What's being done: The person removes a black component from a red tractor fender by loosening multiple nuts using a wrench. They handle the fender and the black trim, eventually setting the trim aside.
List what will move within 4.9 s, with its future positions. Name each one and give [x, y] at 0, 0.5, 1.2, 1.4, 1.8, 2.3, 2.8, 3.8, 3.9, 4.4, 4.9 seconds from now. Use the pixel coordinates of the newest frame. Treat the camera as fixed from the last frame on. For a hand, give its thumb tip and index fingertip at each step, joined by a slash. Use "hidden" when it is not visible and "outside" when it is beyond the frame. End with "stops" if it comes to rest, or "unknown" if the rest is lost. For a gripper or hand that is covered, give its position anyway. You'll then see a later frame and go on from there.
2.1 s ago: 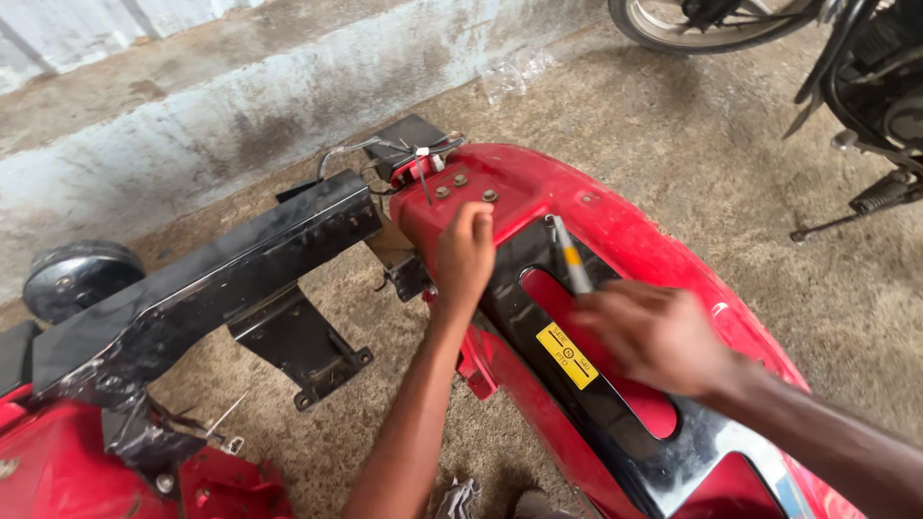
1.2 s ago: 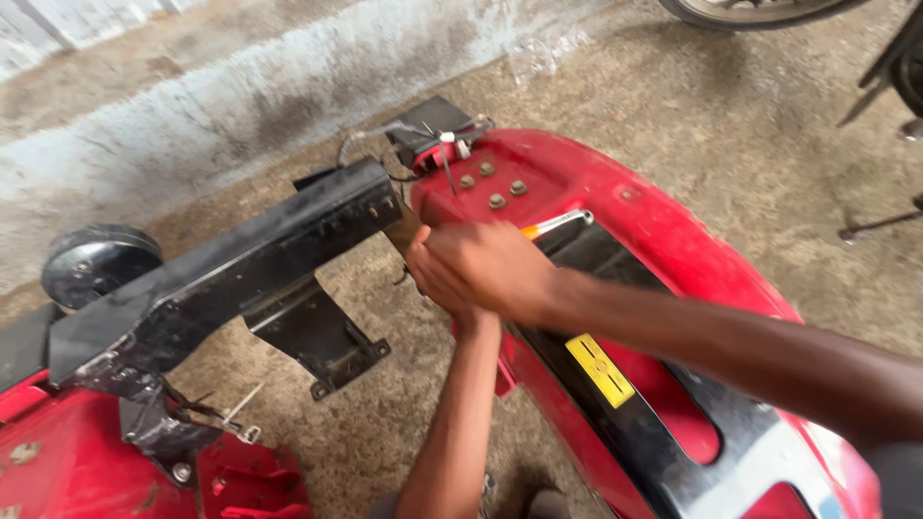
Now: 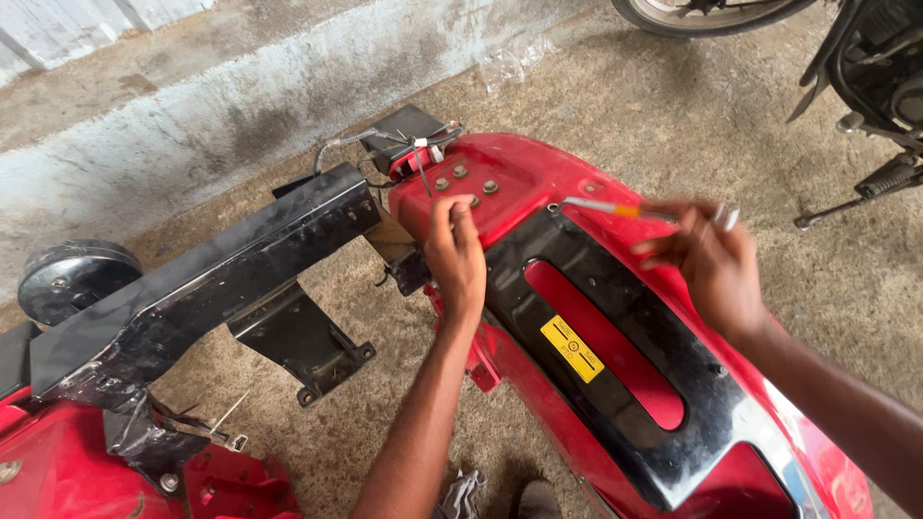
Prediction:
silver ring wrench with yellow band: [629, 211] [456, 216] [538, 173] [460, 226] [494, 224] [482, 239] [481, 230] stops
left hand: [457, 207]/[464, 202] [428, 215]/[438, 209] [462, 210]/[464, 205] [435, 219]/[444, 207] [454, 203]/[440, 199] [476, 186]/[508, 183] [483, 188]/[515, 193] [484, 184]/[503, 212] [484, 188]/[512, 202] [484, 184]/[511, 203] [484, 184]/[515, 195]
right hand: [690, 217]/[668, 207] [472, 220]/[481, 217] [525, 155]/[534, 161] [469, 234]/[472, 225] [510, 242]/[493, 205] [505, 228]/[500, 218] [540, 219]/[558, 211] [540, 214]/[550, 202] [546, 218]/[556, 205] [539, 213]/[546, 204] [538, 222]/[534, 216]

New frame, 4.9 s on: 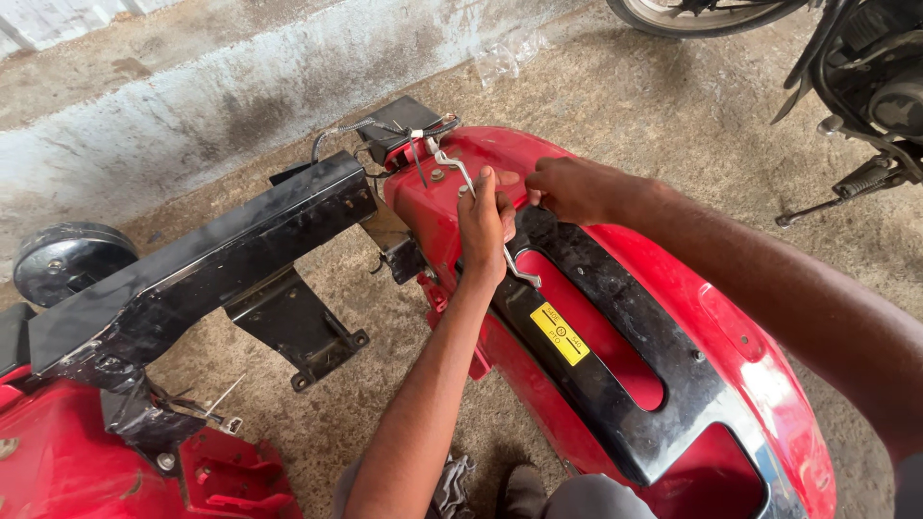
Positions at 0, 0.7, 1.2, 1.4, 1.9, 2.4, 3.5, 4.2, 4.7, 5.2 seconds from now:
silver ring wrench with yellow band: [485, 216] [484, 217] [486, 217] [484, 214] [510, 234] [903, 251] [731, 453] [776, 429] [747, 291] [756, 309]
left hand: [483, 170]/[512, 182] [484, 171]/[513, 183] [484, 170]/[514, 182] [481, 168]/[512, 177] [473, 181]/[520, 184] [758, 283]/[777, 340] [739, 320]/[714, 321] [734, 314]/[717, 314] [657, 234]/[671, 238] [620, 221]/[626, 225]
right hand: [534, 209]/[530, 203] [536, 203]/[548, 197] [537, 192]/[546, 187] [532, 174]/[531, 164] [595, 208]/[576, 189] outside [741, 376]/[720, 392] [915, 470]/[905, 465] [809, 208]/[799, 204] [695, 168]/[686, 187]

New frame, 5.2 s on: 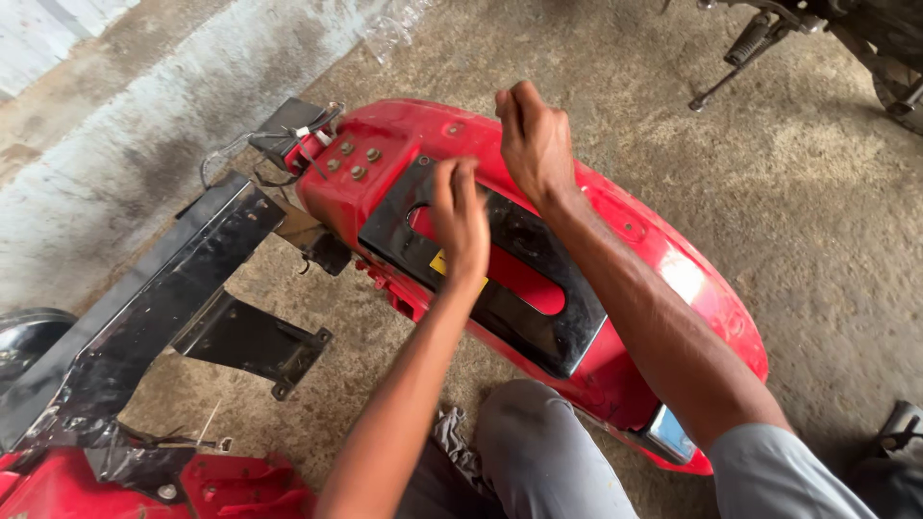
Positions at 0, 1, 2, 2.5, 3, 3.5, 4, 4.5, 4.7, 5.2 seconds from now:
silver ring wrench with yellow band: [640, 198] [663, 225] [663, 215] [592, 322] [582, 190] [676, 286] [531, 233] [765, 224] [591, 227] [589, 245]
left hand: [459, 161]/[472, 162] [473, 215]/[469, 212] [469, 218]/[470, 208] [413, 210]/[426, 200] [439, 213]/[447, 203] [412, 213]/[426, 204] [401, 216]/[413, 202] [417, 212]/[429, 201] [424, 212]/[437, 204] [499, 266]/[505, 251]
right hand: [501, 93]/[508, 111] [742, 175]/[744, 175] [720, 162]/[733, 159] [549, 370]/[557, 368] [572, 171]/[571, 163] [687, 292]/[676, 280] [553, 251]/[546, 237] [707, 225]/[706, 215] [612, 236]/[621, 239] [584, 257]/[606, 250]

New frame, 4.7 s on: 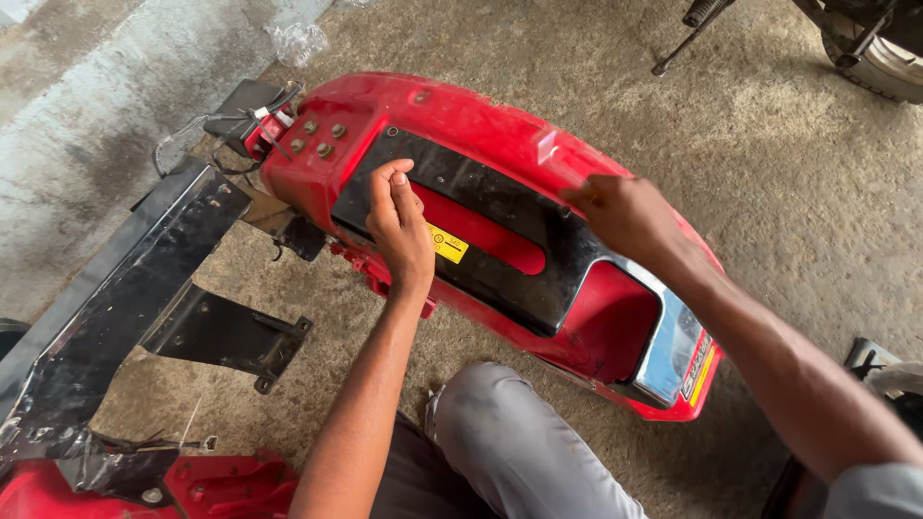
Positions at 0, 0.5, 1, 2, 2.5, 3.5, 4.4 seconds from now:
silver ring wrench with yellow band: [565, 185] [564, 202] [562, 211] [572, 207] [575, 207] [482, 234] [541, 222]
black slotted trim panel with yellow sticker: [515, 251] [515, 251] [515, 251] [515, 251] [515, 251] [515, 251] [495, 257]
left hand: [399, 175]/[411, 167] [477, 222]/[483, 208] [503, 227]/[504, 213] [500, 222]/[501, 208] [501, 223]/[502, 208] [437, 197]/[473, 198] [384, 197]/[420, 199]
right hand: [586, 192]/[595, 195] [560, 214]/[581, 206] [564, 221]/[572, 208] [563, 219]/[575, 207] [567, 218]/[577, 204] [481, 247]/[478, 228] [522, 236]/[536, 240]

